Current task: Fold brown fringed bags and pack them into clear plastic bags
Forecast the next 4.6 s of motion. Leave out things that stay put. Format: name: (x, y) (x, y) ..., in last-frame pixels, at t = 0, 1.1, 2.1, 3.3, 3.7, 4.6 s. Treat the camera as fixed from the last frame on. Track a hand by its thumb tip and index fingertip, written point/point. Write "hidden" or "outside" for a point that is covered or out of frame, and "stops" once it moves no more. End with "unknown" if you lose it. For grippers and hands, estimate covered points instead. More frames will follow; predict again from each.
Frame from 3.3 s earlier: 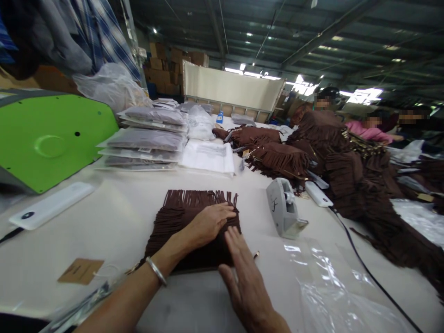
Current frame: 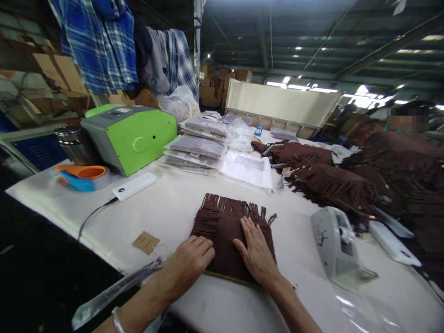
left hand: (209, 254)/(212, 257) (220, 193)/(214, 190) (234, 216)/(231, 217) unknown
right hand: (234, 240)/(241, 220) (254, 199)/(261, 204) (239, 218)/(241, 222) (231, 213)/(225, 217) (230, 258)/(224, 257) (203, 225)/(200, 228)

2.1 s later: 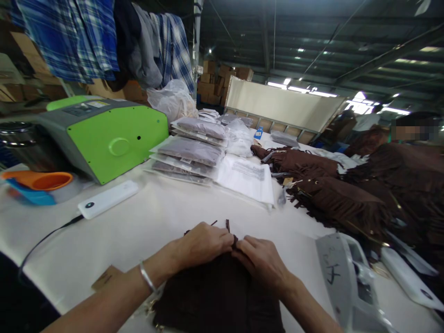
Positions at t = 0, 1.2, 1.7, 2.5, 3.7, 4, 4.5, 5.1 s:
right hand: (235, 252)/(237, 255) (225, 241)/(218, 246) (221, 323)/(212, 320) (189, 259)/(185, 263) (208, 242)/(205, 250) (196, 270)/(194, 275) (214, 277)/(211, 246) (226, 225)/(228, 218)

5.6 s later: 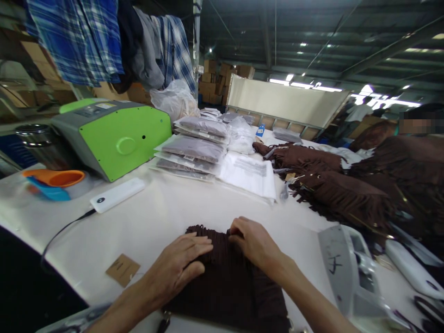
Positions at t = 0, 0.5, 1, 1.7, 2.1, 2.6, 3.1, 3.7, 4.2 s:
brown fringed bag: (225, 282) (223, 277) (226, 275) (229, 275) (229, 276) (227, 275) (227, 276) (228, 274) (222, 273)
left hand: (205, 265)/(215, 246) (229, 274)/(241, 251) (260, 240)/(257, 228) (260, 274)/(261, 274) (251, 248)/(254, 241) (254, 226)/(253, 225) (250, 220)/(251, 220) (265, 286)/(273, 276) (269, 321)/(277, 296)
right hand: (233, 235)/(233, 236) (248, 276)/(247, 283) (252, 222)/(258, 221) (271, 264)/(267, 263) (282, 250)/(279, 257) (260, 225)/(265, 229) (262, 230)/(256, 223) (282, 272)/(279, 278) (257, 239)/(260, 242)

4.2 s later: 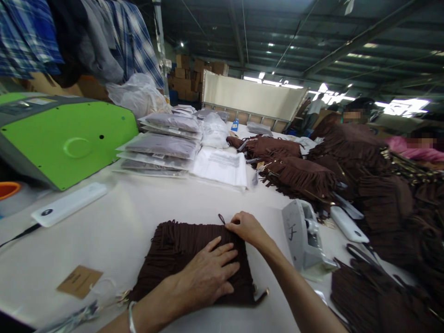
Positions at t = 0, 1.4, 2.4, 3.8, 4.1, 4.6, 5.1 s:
left hand: (234, 293)/(242, 269) (230, 256)/(233, 254) (226, 236)/(238, 229) (236, 251)/(248, 255) (225, 249)/(238, 254) (229, 236)/(246, 236) (236, 252)/(247, 254)
right hand: (227, 225)/(231, 227) (236, 233)/(232, 226) (243, 234)/(242, 222) (264, 235)/(257, 233) (256, 253)/(254, 235) (211, 279)/(219, 244) (262, 248)/(257, 234)

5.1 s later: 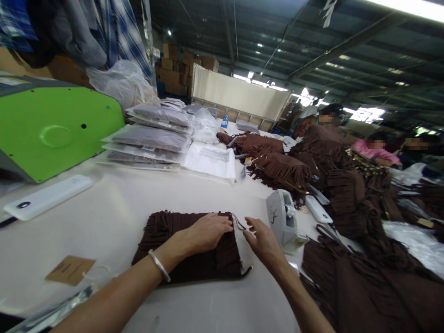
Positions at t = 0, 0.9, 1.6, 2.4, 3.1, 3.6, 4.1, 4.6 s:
left hand: (226, 234)/(235, 236) (212, 229)/(221, 228) (224, 217)/(234, 215) (220, 243)/(221, 242) (224, 246)/(221, 242) (226, 255)/(224, 249) (219, 250)/(217, 256) (215, 251)/(214, 257)
right hand: (248, 231)/(244, 219) (230, 236)/(226, 240) (250, 230)/(244, 227) (245, 212)/(239, 205) (249, 214)/(244, 206) (249, 215)/(241, 207) (251, 246)/(251, 236) (225, 261)/(222, 264)

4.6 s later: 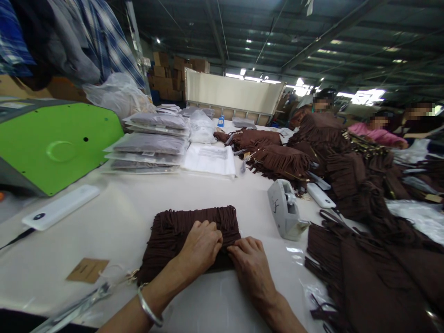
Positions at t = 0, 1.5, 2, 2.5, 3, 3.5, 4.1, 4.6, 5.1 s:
left hand: (219, 242)/(219, 248) (217, 243)/(221, 244) (213, 245)/(219, 245) (215, 240)/(219, 242) (156, 228)/(156, 212) (169, 233)/(168, 212) (153, 236)/(165, 229) (146, 226)/(160, 217) (149, 229)/(164, 221)
right hand: (230, 251)/(227, 253) (238, 248)/(234, 245) (234, 242)/(232, 243) (233, 248)/(227, 245) (217, 220)/(226, 205) (206, 226)/(216, 209) (203, 231)/(212, 209) (168, 230)/(165, 230) (169, 234)/(164, 238)

